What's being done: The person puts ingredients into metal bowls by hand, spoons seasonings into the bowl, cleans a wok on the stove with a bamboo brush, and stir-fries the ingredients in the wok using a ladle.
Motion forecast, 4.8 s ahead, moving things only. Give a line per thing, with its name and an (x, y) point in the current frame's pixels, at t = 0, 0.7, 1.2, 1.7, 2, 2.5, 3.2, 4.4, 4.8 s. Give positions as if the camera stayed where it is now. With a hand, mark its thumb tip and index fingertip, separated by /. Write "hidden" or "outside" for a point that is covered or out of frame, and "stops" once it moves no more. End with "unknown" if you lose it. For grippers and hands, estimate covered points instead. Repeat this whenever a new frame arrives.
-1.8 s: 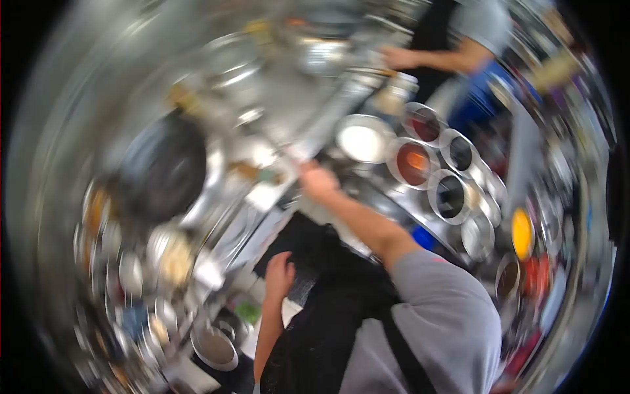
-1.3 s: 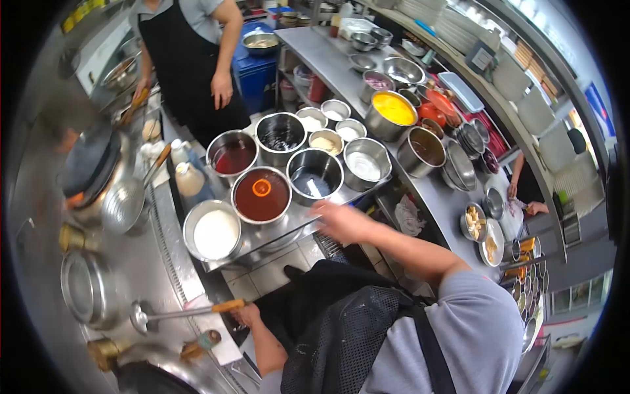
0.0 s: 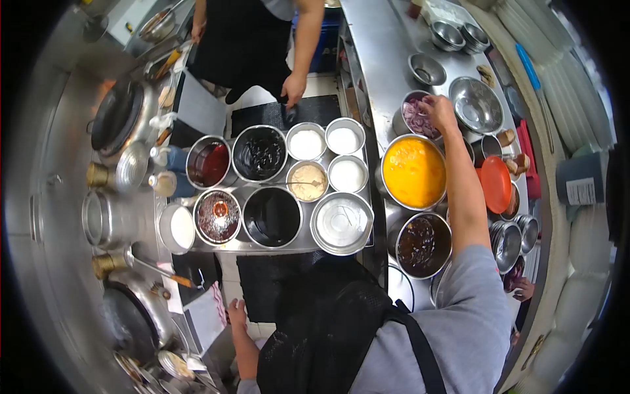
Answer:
long steel ladle with wooden handle: (157, 270) (157, 270) (157, 270) (157, 270) (157, 270) (120, 303) (127, 315) (115, 322) (127, 312)
handful of chopped red onion: (425, 106) (177, 251) (137, 333) stops
small steel mushroom bowl: (431, 335) (431, 335) (431, 335) (431, 335) (431, 335) (397, 347) (212, 391) (120, 329) (110, 335)
pile of sliced mushrooms: (430, 336) (430, 336) (430, 336) (430, 336) (430, 336) (396, 347) (215, 389) (130, 320) (139, 320)
left hand: (243, 302)/(237, 300) (250, 330)/(253, 330) (261, 373)/(266, 372) (316, 369)/(318, 368) (389, 374)/(387, 367) (387, 350)/(393, 346) outside (128, 336)/(124, 335) (122, 340)/(119, 341)
right hand: (422, 104)/(426, 98) (158, 252)/(158, 253) (120, 324)/(119, 319) (166, 282)/(154, 276) (149, 285)/(139, 280) (128, 297)/(120, 294) (123, 310)/(118, 309) (111, 328)/(109, 322) (120, 329)/(118, 320)

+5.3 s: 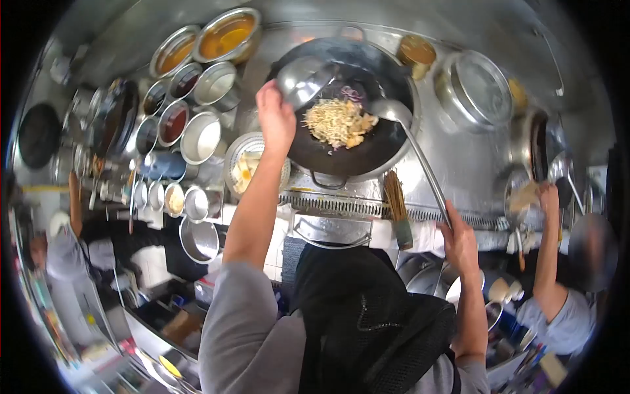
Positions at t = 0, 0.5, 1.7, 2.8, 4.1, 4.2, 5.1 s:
long steel ladle with wooden handle: (421, 160) (123, 202) (87, 185) (448, 222) (586, 207) (590, 211) (592, 215)
small steel mushroom bowl: (303, 81) (257, 387) hidden hidden hidden hidden hidden
left hand: (282, 103)/(281, 92) (272, 376)/(271, 380) (207, 318)/(206, 320) (351, 210)/(348, 186) (347, 214)/(351, 198) (348, 211)/(353, 195) (346, 208)/(353, 198)
right hand: (441, 226)/(446, 201) (228, 134)/(227, 118) (194, 116)/(198, 111) (501, 211)/(479, 189) (530, 148)/(525, 148) (541, 147)/(540, 156) (550, 145)/(552, 153)

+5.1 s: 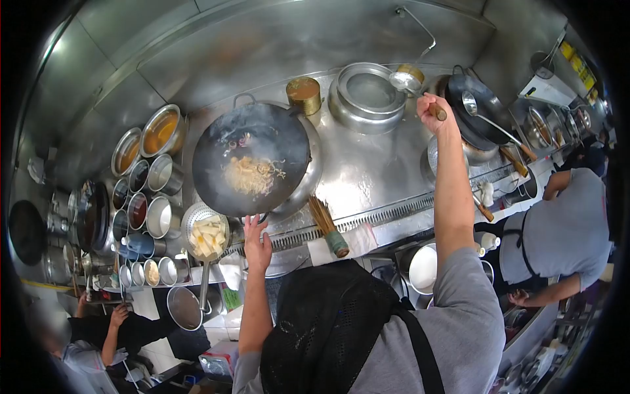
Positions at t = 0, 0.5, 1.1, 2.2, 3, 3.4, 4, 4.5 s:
long steel ladle with wooden handle: (420, 96) (422, 93) (401, 117) (289, 175) (254, 228) (249, 259) (277, 238) (301, 175)
handful of green scallion pieces: hidden hidden hidden hidden hidden outside outside (191, 301)
left hand: (264, 234)/(266, 224) (264, 234)/(267, 225) (263, 234)/(266, 226) (270, 235)/(267, 228) outside outside outside (185, 305)/(180, 303)
right hand: (425, 93)/(428, 98) (426, 91)/(429, 96) (413, 119)/(425, 132) (341, 171)/(318, 169) (278, 259)/(278, 234) (270, 284)/(269, 259) (286, 267)/(294, 238) (314, 208)/(319, 186)

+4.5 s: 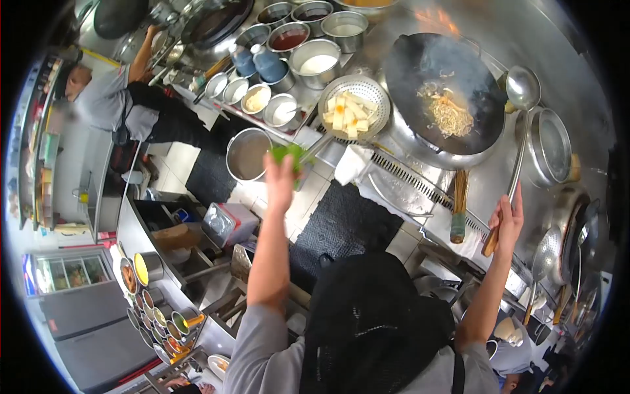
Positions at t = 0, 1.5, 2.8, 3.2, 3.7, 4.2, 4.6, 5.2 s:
long steel ladle with wooden handle: (517, 163) (515, 186) (271, 18) (269, 17) (292, 4) (424, 106) (454, 126) (478, 163)
handful of green scallion pieces: (287, 158) (355, 119) stops
dark sauce bottle with white cap: (268, 64) (268, 64) (268, 64) (268, 64) (268, 64) (268, 59) (261, 53) (385, 87)
left hand: (287, 158)/(278, 151) (184, 249)/(192, 244) (201, 266)/(193, 257) (194, 230)/(188, 222) (214, 147)/(210, 140) (280, 63)/(251, 50) (275, 53)/(249, 49) (410, 93)/(401, 88)
right hand: (506, 196)/(516, 182) (497, 216)/(511, 209) (271, 28)/(280, 23) (269, 27)/(272, 25) (310, 13)/(304, 11) (400, 151)/(427, 141) (421, 184)/(446, 168) (468, 215)/(479, 197)

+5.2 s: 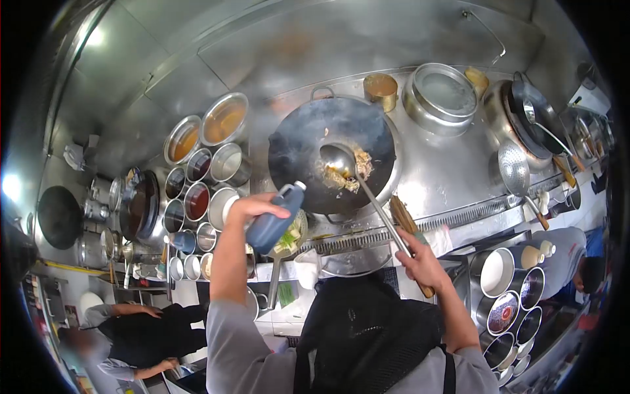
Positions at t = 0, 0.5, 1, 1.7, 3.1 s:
long steel ladle with wooden handle: (379, 210) (384, 192) (354, 181) (369, 187) (390, 193)
dark sauce bottle with white cap: (275, 219) (292, 209) (192, 253) (191, 237) (194, 241)
left hand: (289, 217)/(288, 203) (296, 208)/(294, 191) (199, 252)/(184, 240) (202, 233)/(180, 239) (309, 269)/(305, 261)
right hand: (399, 254)/(401, 231) (402, 233)/(403, 211) (401, 206)/(381, 193) (385, 228)/(389, 208) (449, 215)/(430, 200)

